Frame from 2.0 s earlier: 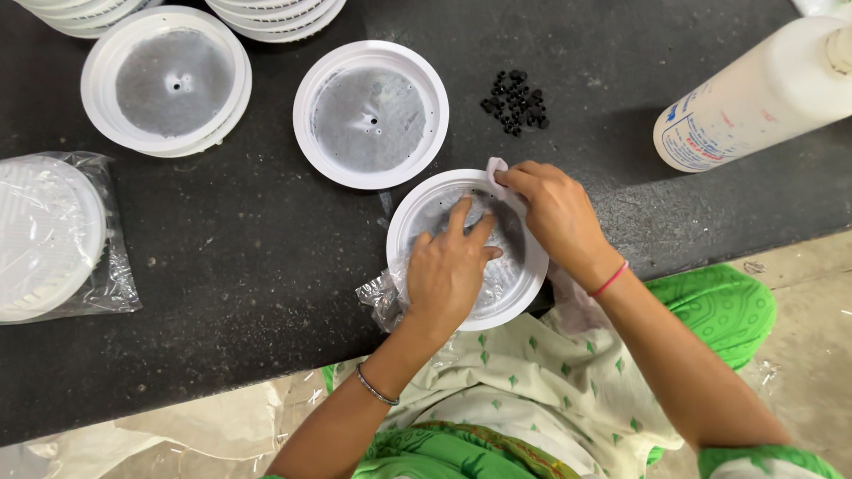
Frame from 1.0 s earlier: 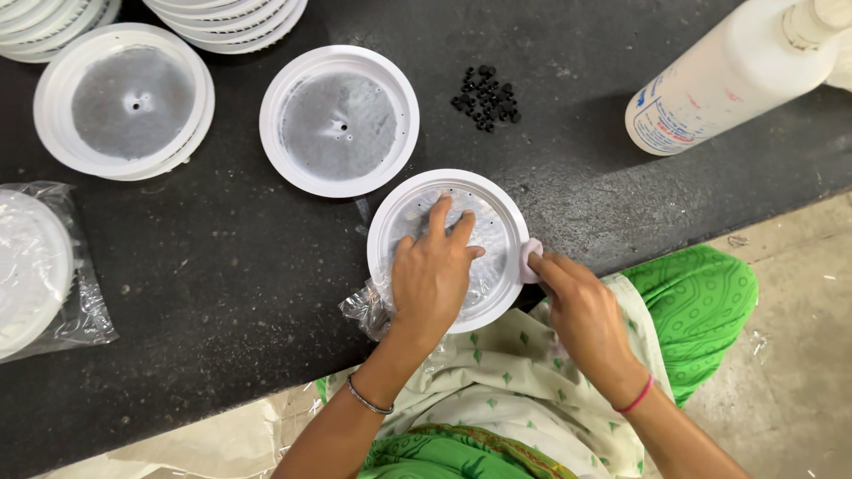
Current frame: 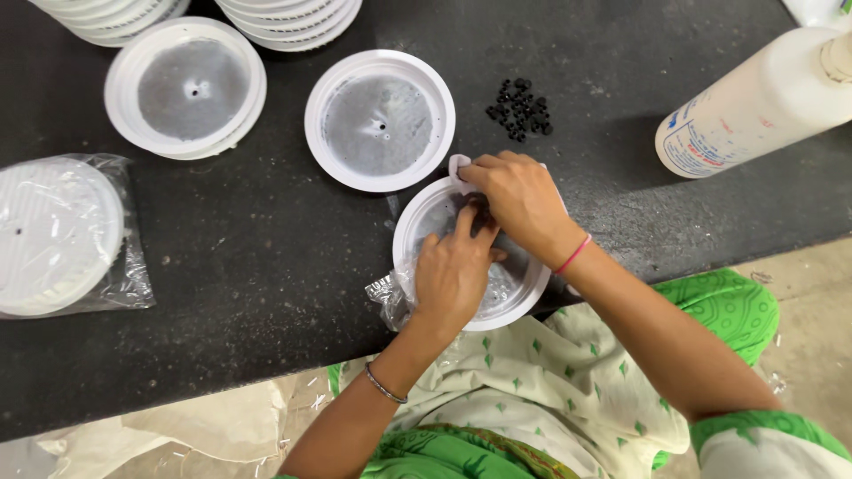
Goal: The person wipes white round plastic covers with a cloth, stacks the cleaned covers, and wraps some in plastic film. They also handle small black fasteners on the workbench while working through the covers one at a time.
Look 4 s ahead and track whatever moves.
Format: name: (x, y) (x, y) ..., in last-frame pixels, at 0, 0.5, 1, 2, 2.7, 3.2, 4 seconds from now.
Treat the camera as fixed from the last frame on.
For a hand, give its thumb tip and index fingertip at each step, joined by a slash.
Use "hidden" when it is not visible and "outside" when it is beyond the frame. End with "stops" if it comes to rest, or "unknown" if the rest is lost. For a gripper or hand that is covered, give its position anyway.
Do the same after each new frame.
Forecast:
pale pink wiping cloth: (486, 189) (558, 283) (555, 282) (555, 284) (557, 290) (564, 298) (553, 270)
right hand: (491, 193)/(474, 178) (560, 264)/(548, 237) (559, 265)/(549, 230) (569, 310)/(556, 271) (560, 287)/(551, 253) (566, 283)/(552, 243) (523, 209)/(527, 206)

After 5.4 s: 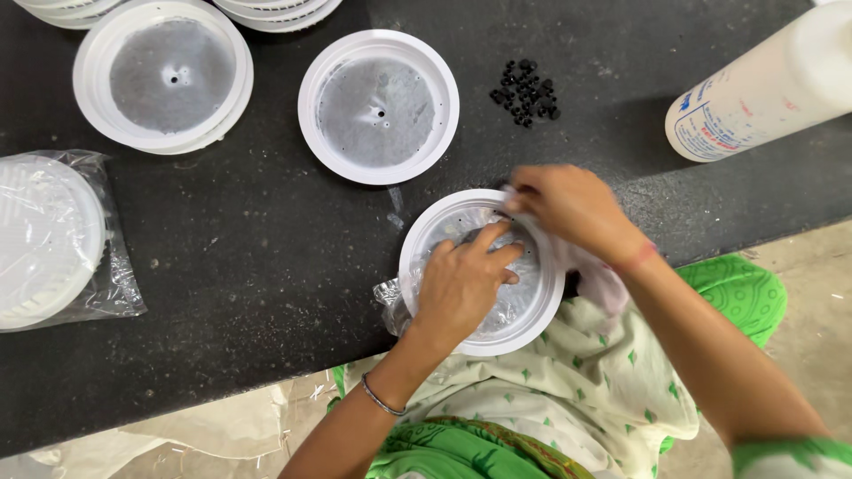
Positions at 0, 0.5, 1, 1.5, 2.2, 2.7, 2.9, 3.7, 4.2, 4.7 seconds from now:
white round plastic cover with grey centre: (482, 271) (481, 273) (479, 271) (477, 271) (498, 214) (500, 213) (500, 213) (501, 213) (404, 215) (276, 185)
white round plastic cover with grey centre: (378, 106) (378, 106) (378, 106) (378, 106) (378, 106) (378, 106) (378, 106) (378, 106) (350, 110) (545, 229)
pale pink wiping cloth: (583, 263) (585, 305) (569, 266) (538, 295) (590, 244) (664, 171) (652, 187) (582, 235) (490, 271) (837, 174)
crumpled clear plastic film: (399, 306) (403, 313) (406, 309) (416, 313) (297, 413) (365, 361) (365, 361) (365, 361) (275, 316) (425, 316)
left hand: (512, 275)/(517, 255) (511, 274)/(516, 249) (503, 273)/(508, 248) (499, 273)/(501, 246) (305, 279)/(290, 256) (404, 269)/(417, 236) (424, 271)/(438, 240) (372, 182)/(361, 158) (328, 196)/(339, 177) (478, 285)/(500, 277)
right hand: (511, 204)/(516, 197) (544, 242)/(556, 239) (505, 197)/(511, 193) (535, 286)/(549, 289) (557, 164)/(563, 163) (697, 106)/(697, 84) (676, 113)/(678, 102) (570, 179)/(575, 168) (488, 214)/(484, 206) outside

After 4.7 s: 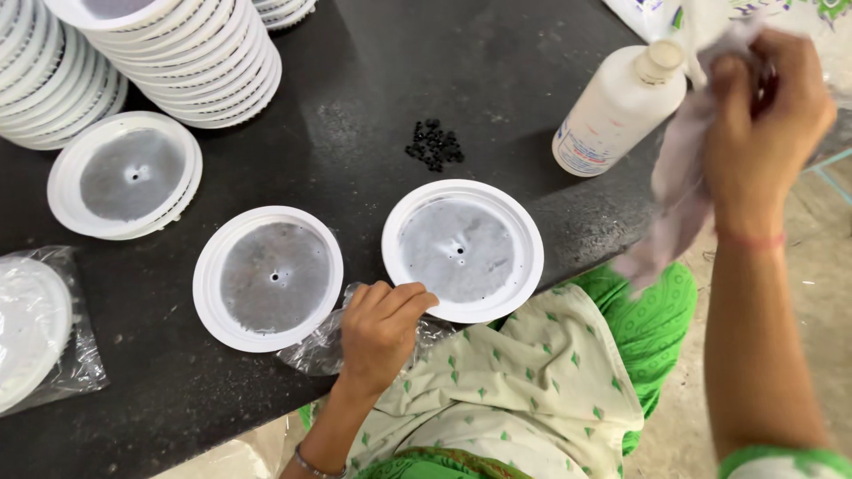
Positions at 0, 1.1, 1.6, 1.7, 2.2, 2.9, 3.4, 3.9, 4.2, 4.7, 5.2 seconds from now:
white round plastic cover with grey centre: (462, 250) (433, 233) (433, 233) (433, 233) (411, 241) (380, 249) (384, 252) (387, 251) (392, 252) (419, 269) (416, 273)
pale pink wiping cloth: (682, 166) (688, 152) (696, 143) (651, 138) (687, 177) (481, 275) (477, 275) (482, 267) (462, 222) (523, 290) (488, 249)
crumpled clear plastic film: (357, 339) (305, 346) (313, 352) (337, 355) (313, 348) (325, 320) (329, 320) (332, 321) (332, 323) (348, 321) (350, 327)
white plastic bottle with printed label: (618, 110) (670, 109) (669, 103) (627, 96) (620, 111) stops
left hand: (414, 309)/(429, 298) (327, 273)/(327, 256) (348, 273)/(339, 256) (393, 290)/(383, 263) (361, 296)/(381, 292) (417, 249)/(384, 204) (419, 250)/(389, 210) (420, 255)/(390, 213) (421, 251)/(392, 213) (444, 282)/(432, 239) (444, 286)/(436, 249)
right hand: (721, 89)/(724, 79) (755, 95)/(767, 98) (755, 73)/(770, 65) (689, 71)/(702, 63) (696, 130)/(701, 123) (459, 249)/(465, 228) (457, 245)/(461, 230) (450, 238)/(459, 223) (385, 188)/(387, 178) (484, 252)/(498, 248) (416, 207)/(423, 197)

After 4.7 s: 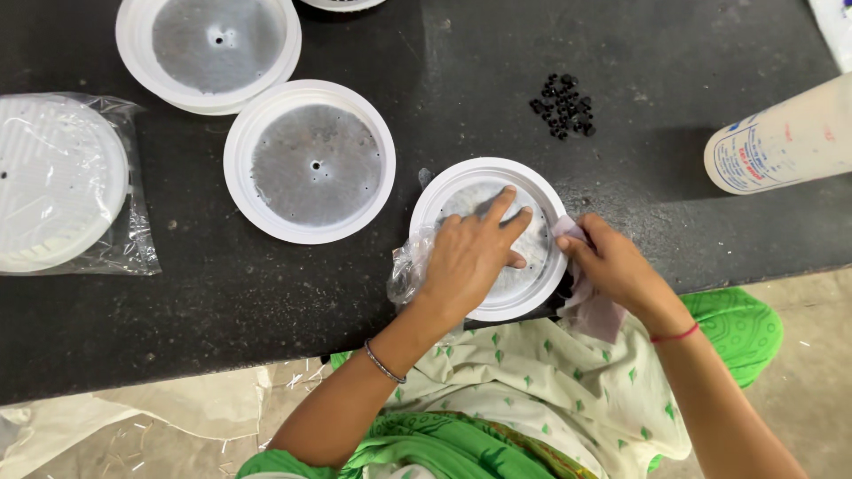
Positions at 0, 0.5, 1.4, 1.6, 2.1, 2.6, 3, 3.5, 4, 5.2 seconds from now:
white round plastic cover with grey centre: (490, 238) (489, 242) (475, 226) (476, 228) (475, 226) (471, 225) (470, 225) (467, 199) (467, 193) (471, 241)
pale pink wiping cloth: (590, 290) (572, 240) (573, 258) (579, 278) (577, 228) (585, 282) (575, 282) (559, 271) (532, 303) (563, 272)
crumpled clear plastic film: (418, 275) (416, 282) (414, 289) (416, 283) (412, 282) (410, 276) (409, 279) (409, 266) (409, 259) (400, 293)
left hand: (523, 263)/(526, 214) (520, 266)/(524, 225) (515, 242)/(521, 204) (514, 243)/(521, 206) (512, 239)/(519, 206) (509, 241)/(518, 205) (507, 241)/(518, 208) (507, 231)/(512, 183) (504, 220)/(501, 171) (501, 277)/(511, 229)
right hand: (563, 240)/(574, 239) (509, 171)/(518, 162) (530, 178)/(544, 180) (550, 223)/(554, 219) (491, 150)/(493, 139) (538, 201)/(546, 198) (529, 186)/(540, 186) (538, 177)/(550, 185) (523, 246)/(539, 250) (565, 246)/(540, 209)

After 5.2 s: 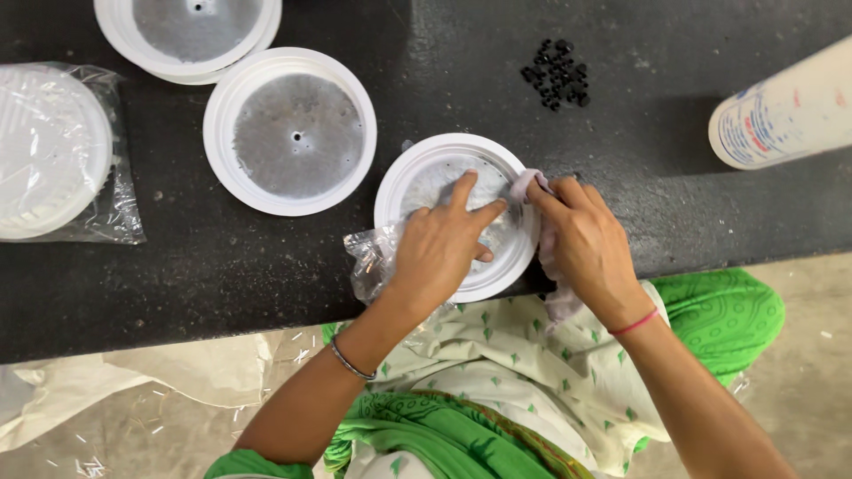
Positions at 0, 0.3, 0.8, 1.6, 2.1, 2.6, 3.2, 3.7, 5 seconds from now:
pale pink wiping cloth: (551, 250) (558, 241) (563, 230) (539, 226) (519, 232) (516, 232) (515, 233) (572, 256) (561, 242)
right hand: (554, 223)/(529, 184) (538, 184)/(505, 156) (553, 183)/(508, 153) (495, 160)/(457, 140) (469, 173)/(437, 154) (459, 175)/(425, 155) (464, 171)/(433, 148) (587, 231)/(549, 205) (552, 193)/(508, 154)

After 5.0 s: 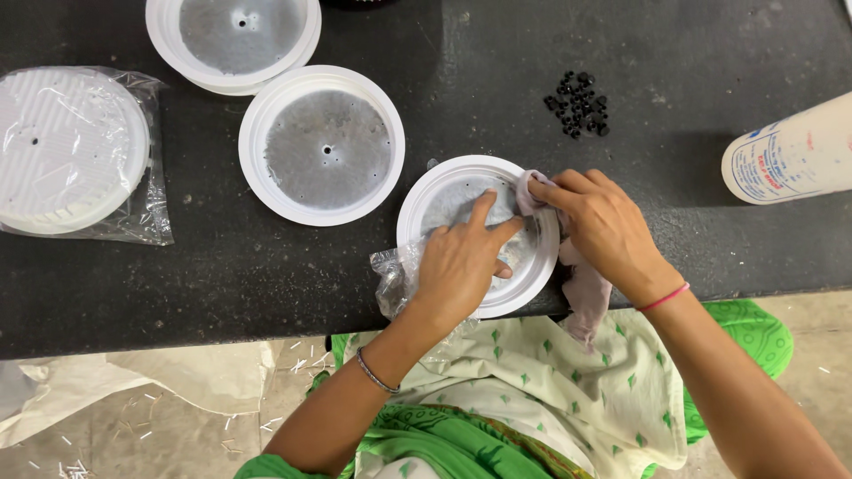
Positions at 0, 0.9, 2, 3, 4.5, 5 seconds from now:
pale pink wiping cloth: (576, 266) (575, 262) (570, 280) (580, 262) (429, 178) (452, 284)
crumpled clear plastic film: (409, 290) (409, 286) (406, 281) (359, 339) (376, 322) (367, 309)
left hand: (508, 262)/(518, 221) (510, 265)/(517, 222) (505, 266)/(514, 220) (385, 249)/(379, 222) (404, 246)/(401, 209) (379, 234)/(383, 210)
right hand: (569, 218)/(528, 177) (568, 209)/(526, 172) (577, 257)/(547, 218) (590, 220)/(575, 194) (454, 200)/(425, 173) (467, 292)/(425, 276)

